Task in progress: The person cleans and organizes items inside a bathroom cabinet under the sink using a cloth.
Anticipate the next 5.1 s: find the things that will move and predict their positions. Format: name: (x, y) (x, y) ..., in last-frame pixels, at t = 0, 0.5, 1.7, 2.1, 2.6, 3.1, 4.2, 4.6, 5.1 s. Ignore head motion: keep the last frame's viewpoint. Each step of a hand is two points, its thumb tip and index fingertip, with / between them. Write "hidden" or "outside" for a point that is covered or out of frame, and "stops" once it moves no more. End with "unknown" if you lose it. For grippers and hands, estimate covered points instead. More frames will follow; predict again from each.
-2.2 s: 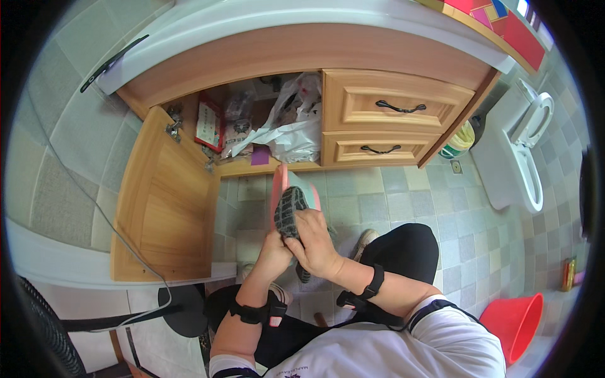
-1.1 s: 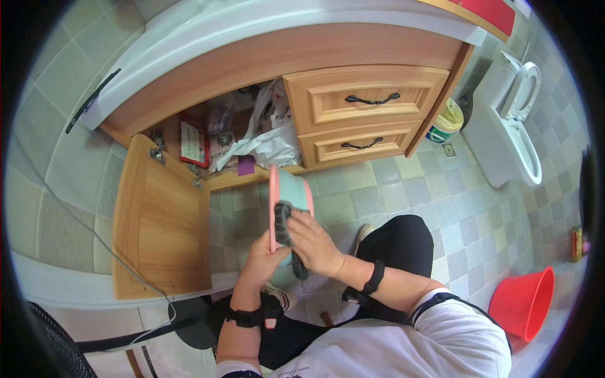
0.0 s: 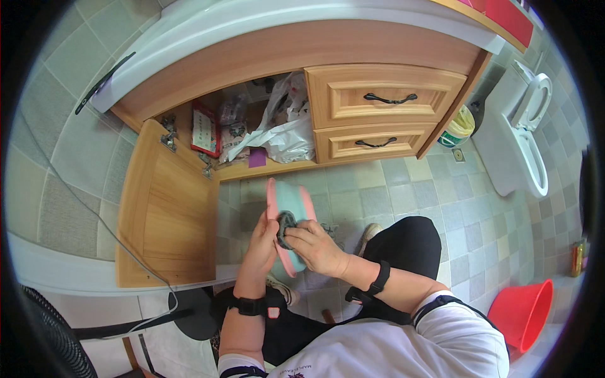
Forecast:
pink and teal basin: (288, 215) (292, 215) (291, 208) (288, 210) (298, 205) (296, 227) (308, 229) (295, 246) (305, 215)
dark gray checked cloth: (286, 230) (317, 205) (299, 191) (302, 194) (308, 218) (328, 230) (333, 204) (296, 217) (343, 203)
left hand: (276, 218)/(276, 203) (284, 215)/(284, 208) (287, 231)/(285, 205) (288, 236)/(289, 212) (289, 230)/(287, 221) (294, 241)/(297, 226) (301, 247)/(302, 219) (298, 238)/(296, 220) (284, 241)/(288, 226)
right hand: (298, 251)/(286, 239) (308, 188)/(306, 177) (295, 211)/(293, 191) (294, 201)/(296, 179) (289, 213)/(283, 202) (306, 177)/(304, 173) (322, 179)/(318, 175) (301, 232)/(299, 216) (346, 163)/(343, 160)

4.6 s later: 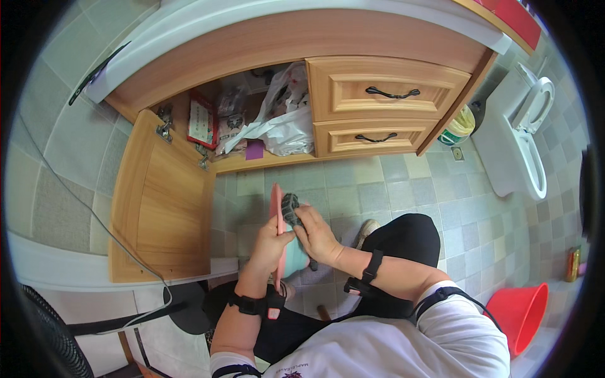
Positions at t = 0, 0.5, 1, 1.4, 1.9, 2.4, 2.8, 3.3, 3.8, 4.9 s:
pink and teal basin: (291, 242) (305, 212) (297, 228) (296, 219) (310, 182) (293, 207) (280, 205) (281, 241) (282, 214) (286, 222)
dark gray checked cloth: (292, 212) (340, 198) (275, 187) (305, 163) (273, 190) (342, 170) (339, 189) (327, 177) (328, 185) (317, 195)
left hand: (294, 233)/(293, 215) (280, 237)/(284, 221) (264, 207)/(269, 197) (278, 226)/(278, 208) (266, 221)/(270, 211) (234, 224)/(241, 208) (218, 207)/(228, 195) (286, 238)/(283, 232) (300, 228)/(301, 229) (246, 127)/(235, 125)
right hand: (297, 227)/(295, 211) (344, 158)/(341, 154) (278, 210)/(281, 170) (304, 158)/(307, 152) (270, 234)/(276, 205) (342, 162)/(333, 154) (342, 178)/(332, 175) (334, 172)/(334, 166) (331, 183)/(331, 172) (321, 199)/(322, 182)

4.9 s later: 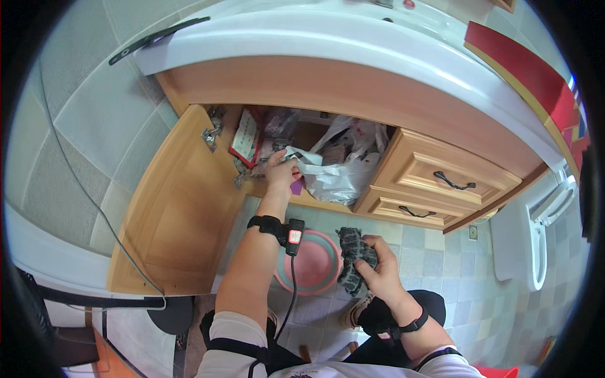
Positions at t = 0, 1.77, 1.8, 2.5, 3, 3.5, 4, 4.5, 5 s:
dark gray checked cloth: (354, 257) (403, 278) (406, 276) (433, 262) (432, 283) (389, 276) (335, 275) (375, 241) (375, 248)
white plastic shopping bag: (340, 165) (339, 232) (342, 233) (399, 248) (410, 254) (419, 255) stops
red and white packet: (247, 135) (247, 135) (247, 135) (247, 135) (247, 135) (250, 134) (261, 130) (315, 212) (317, 260)
left hand: (296, 158)/(285, 150) (341, 281)/(340, 274) (345, 283)/(344, 276) (329, 298)/(324, 287) (316, 296)/(313, 281) (259, 157)/(256, 160) (248, 142)/(247, 146) (272, 201)/(271, 202) (302, 259)/(295, 258)
right hand: (357, 262)/(363, 246) (395, 271)/(393, 252) (401, 269)/(399, 251) (430, 258)/(425, 248) (433, 279)/(429, 265) (398, 285)/(392, 254) (343, 294)/(332, 266) (379, 251)/(383, 226) (380, 252)/(384, 227)

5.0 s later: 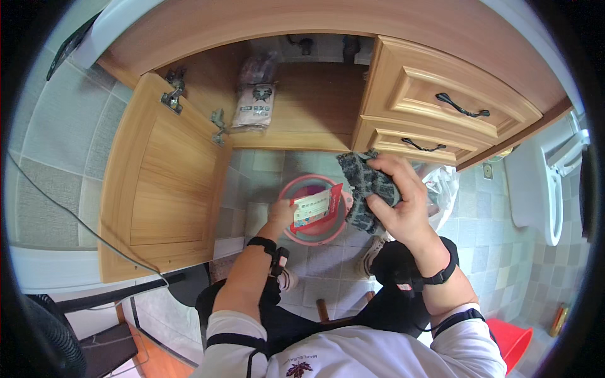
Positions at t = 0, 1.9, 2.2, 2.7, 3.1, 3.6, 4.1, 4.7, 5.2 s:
dark gray checked cloth: (367, 191) (314, 170) (339, 171) (343, 174) (333, 192) (366, 201) (356, 177) (312, 232) (317, 240)
red and white packet: (315, 208) (302, 199) stops
pale pink flat plastic package: (254, 106) (294, 182) (303, 214) (293, 201) (305, 185) (327, 201) (296, 209) (272, 155) (247, 103)
left hand: (299, 208)/(293, 209) (300, 189)/(300, 174) (299, 211)/(296, 197) (287, 211)/(283, 191) (292, 219)/(282, 190) (307, 222)/(287, 177) (294, 209)/(292, 198) (268, 154)/(265, 151) (271, 116)/(262, 95)
right hand: (374, 196)/(374, 164) (316, 207)/(312, 181) (338, 187)/(343, 163) (343, 176)/(350, 159) (348, 176)/(328, 176) (356, 192)/(340, 182) (348, 184)/(354, 158) (325, 249)/(311, 222) (334, 261)/(316, 234)

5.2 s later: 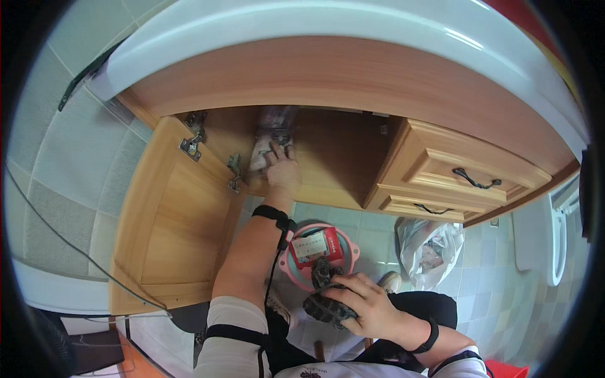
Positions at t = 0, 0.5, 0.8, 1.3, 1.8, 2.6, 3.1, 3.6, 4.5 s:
dark gray checked cloth: (327, 298) (326, 291) (318, 295) (320, 281) (317, 279) (321, 260) (313, 222) (303, 215) (268, 165)
pale pink flat plastic package: (270, 151) (288, 149) (336, 159) stops
clear bag of colorful items: (278, 119) (278, 119) (278, 119) (275, 124) (286, 124) (355, 163) stops
left hand: (292, 164)/(285, 142) (307, 168)/(286, 142) (352, 186)/(334, 162) (289, 136)/(281, 125) (287, 131)/(284, 123) (308, 190)/(312, 182) (204, 315)/(206, 303) (248, 341)/(240, 328) (231, 340)/(226, 326)
right hand: (341, 317)/(327, 294) (339, 309)/(326, 286) (332, 312)/(317, 289) (329, 298)/(319, 274) (327, 300)/(316, 271) (322, 274)/(320, 249) (317, 208)/(314, 202) (292, 201)/(299, 197) (260, 159)/(270, 141)

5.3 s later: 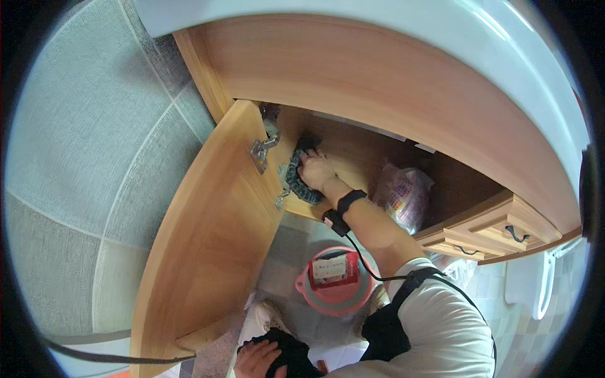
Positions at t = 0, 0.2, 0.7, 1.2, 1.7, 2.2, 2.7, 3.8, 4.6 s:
dark gray checked cloth: (301, 175) (299, 173) (316, 178) (304, 176) (308, 175) (294, 183) (300, 205) (293, 196) (316, 184)
right hand: (300, 162)/(305, 149) (300, 169)/(304, 160) (322, 170)/(323, 165) (309, 167)/(301, 156) (318, 164)/(318, 151) (298, 189)/(296, 180) (307, 198)/(295, 189) (299, 194)/(288, 184) (329, 171)/(327, 156)

